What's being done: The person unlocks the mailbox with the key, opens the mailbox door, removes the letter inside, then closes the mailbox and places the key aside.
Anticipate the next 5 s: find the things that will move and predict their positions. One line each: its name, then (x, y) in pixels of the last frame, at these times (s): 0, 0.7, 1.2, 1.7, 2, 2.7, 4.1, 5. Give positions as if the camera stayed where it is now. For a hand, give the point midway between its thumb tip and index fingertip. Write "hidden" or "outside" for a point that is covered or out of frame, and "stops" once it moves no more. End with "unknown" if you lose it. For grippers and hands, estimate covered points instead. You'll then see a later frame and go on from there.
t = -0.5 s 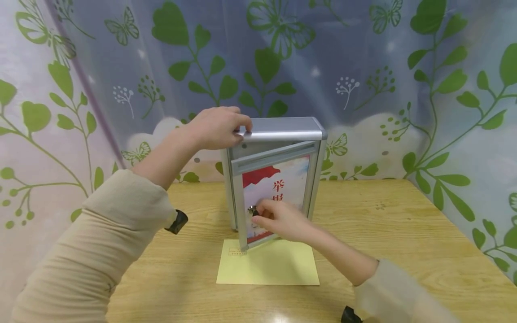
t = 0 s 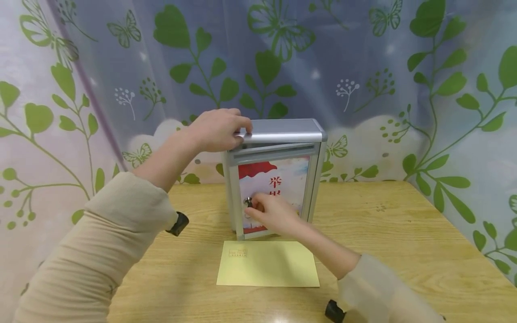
right hand: (250, 211) (248, 203) (248, 201) (248, 201) (247, 200) (250, 199) (249, 197) (243, 198)

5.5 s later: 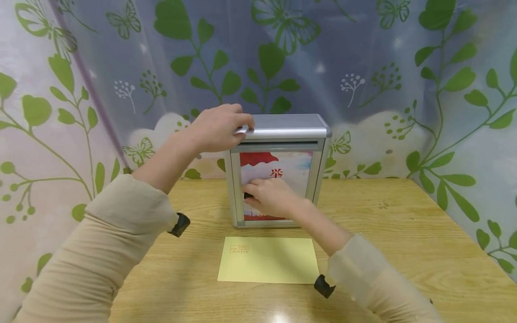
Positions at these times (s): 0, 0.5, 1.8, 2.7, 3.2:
small black-headed key: (248, 195) (248, 194) (250, 202) (300, 215) (321, 236)
right hand: (246, 196) (245, 195) (247, 204) (298, 214) (315, 234)

